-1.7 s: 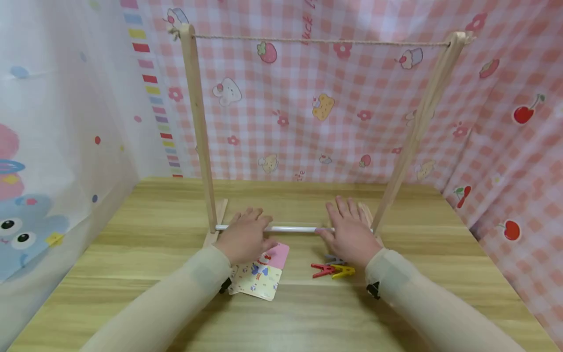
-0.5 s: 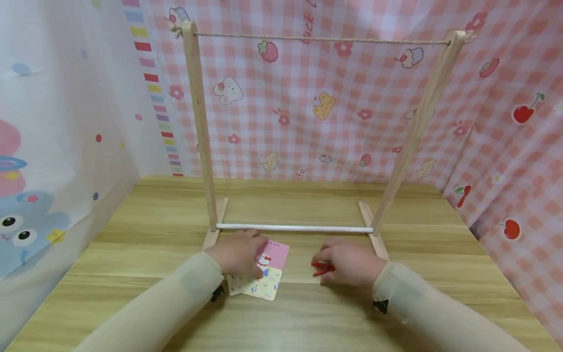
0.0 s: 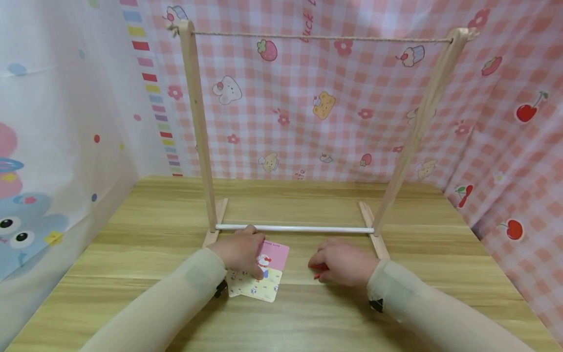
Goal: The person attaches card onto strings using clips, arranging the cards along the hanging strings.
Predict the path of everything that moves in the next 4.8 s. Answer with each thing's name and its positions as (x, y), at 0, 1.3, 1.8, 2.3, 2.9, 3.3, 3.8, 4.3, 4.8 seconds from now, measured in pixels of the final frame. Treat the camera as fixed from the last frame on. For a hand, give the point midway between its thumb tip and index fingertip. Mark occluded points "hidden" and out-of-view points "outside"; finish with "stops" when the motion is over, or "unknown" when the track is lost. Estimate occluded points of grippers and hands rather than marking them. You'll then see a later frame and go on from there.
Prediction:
pink and yellow rabbit card: (266, 271) (263, 269) (263, 262) (266, 257) (269, 249) (271, 239) (269, 230) (268, 221) (266, 214)
red clothespin: (320, 272) (319, 261) (321, 255) (321, 247) (321, 237) (323, 228) (325, 219) (323, 214) (321, 208)
left hand: (264, 254) (264, 245) (263, 233) (262, 229) (262, 223) (262, 222) (260, 214) (258, 207) (258, 202)
right hand: (313, 271) (313, 264) (311, 253) (314, 247) (318, 240) (320, 229) (323, 220) (322, 215) (321, 209)

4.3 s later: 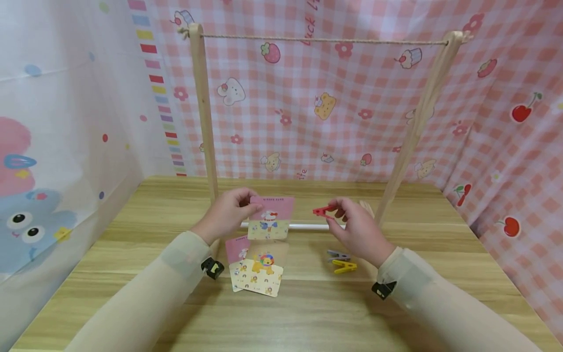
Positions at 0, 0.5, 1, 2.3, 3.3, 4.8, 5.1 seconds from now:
pink and yellow rabbit card: (271, 218) (269, 211) (268, 206) (269, 193) (268, 182) (267, 165) (268, 161)
red clothespin: (325, 211) (322, 205) (320, 201) (318, 187) (314, 174) (313, 155) (313, 150)
left hand: (261, 205) (261, 199) (260, 195) (259, 183) (258, 174) (257, 156) (257, 152)
right hand: (323, 212) (322, 206) (321, 202) (318, 190) (317, 177) (315, 160) (315, 155)

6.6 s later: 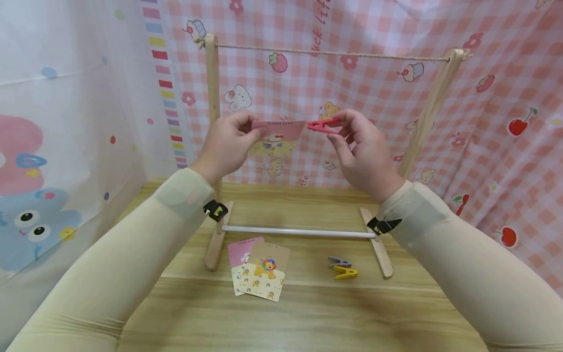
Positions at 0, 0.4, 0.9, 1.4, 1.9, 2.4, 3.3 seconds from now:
pink and yellow rabbit card: (277, 139) (278, 130) (279, 118) (279, 109) (278, 99) (277, 93) (278, 85)
red clothespin: (323, 126) (323, 117) (324, 104) (324, 92) (319, 77) (308, 57) (299, 50)
left hand: (264, 131) (266, 123) (266, 111) (268, 100) (268, 89) (266, 80) (267, 75)
right hand: (327, 129) (326, 120) (327, 110) (328, 96) (323, 80) (309, 62) (299, 54)

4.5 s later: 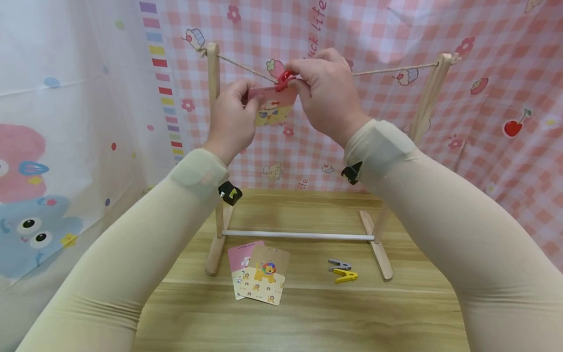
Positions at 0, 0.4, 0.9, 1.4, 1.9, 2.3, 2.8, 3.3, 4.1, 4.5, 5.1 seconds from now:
pink and yellow rabbit card: (273, 106) (273, 107) (274, 108) (274, 106) (274, 103) (274, 100) (275, 93) (276, 84) (282, 102) stops
red clothespin: (284, 80) (284, 81) (283, 82) (283, 82) (282, 80) (283, 77) (285, 68) (286, 61) (282, 55) stops
left hand: (262, 99) (264, 98) (265, 100) (265, 99) (265, 98) (264, 94) (264, 87) (264, 82) (253, 89) (252, 128) (260, 201)
right hand: (283, 83) (282, 82) (281, 82) (281, 82) (282, 78) (283, 73) (286, 66) (285, 60) (302, 78) (321, 131) (333, 200)

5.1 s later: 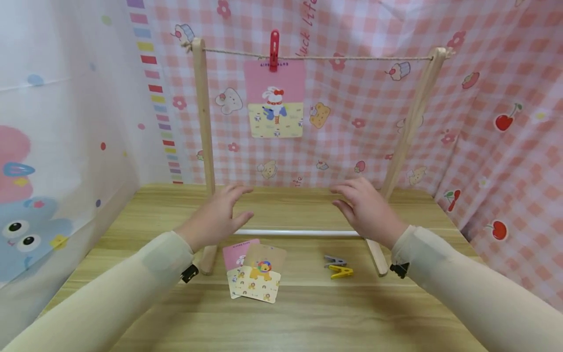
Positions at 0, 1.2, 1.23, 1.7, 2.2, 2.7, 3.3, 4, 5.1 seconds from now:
left hand: (254, 200) (258, 266) (258, 267) (257, 270) (257, 270) (258, 269) (260, 263) (262, 259) (257, 258)
right hand: (328, 197) (335, 265) (336, 265) (336, 267) (336, 267) (338, 267) (330, 263) (328, 263) (325, 261)

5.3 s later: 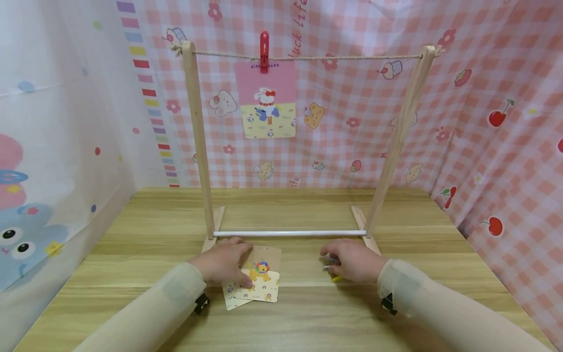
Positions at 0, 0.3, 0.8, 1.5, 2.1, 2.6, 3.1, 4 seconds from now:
tan and yellow lion card: (259, 274) (260, 274) (260, 274) (259, 272) (260, 268) (261, 265) (266, 262) (269, 255)
gray clothespin: (330, 261) (329, 258) (331, 248) (333, 252) (335, 253) (332, 251) (331, 245) (328, 239)
left hand: (255, 259) (255, 258) (255, 257) (255, 251) (254, 242) (255, 235) stops
right hand: (321, 258) (321, 257) (321, 246) (328, 247) (333, 251) (330, 247) (330, 242) (328, 238)

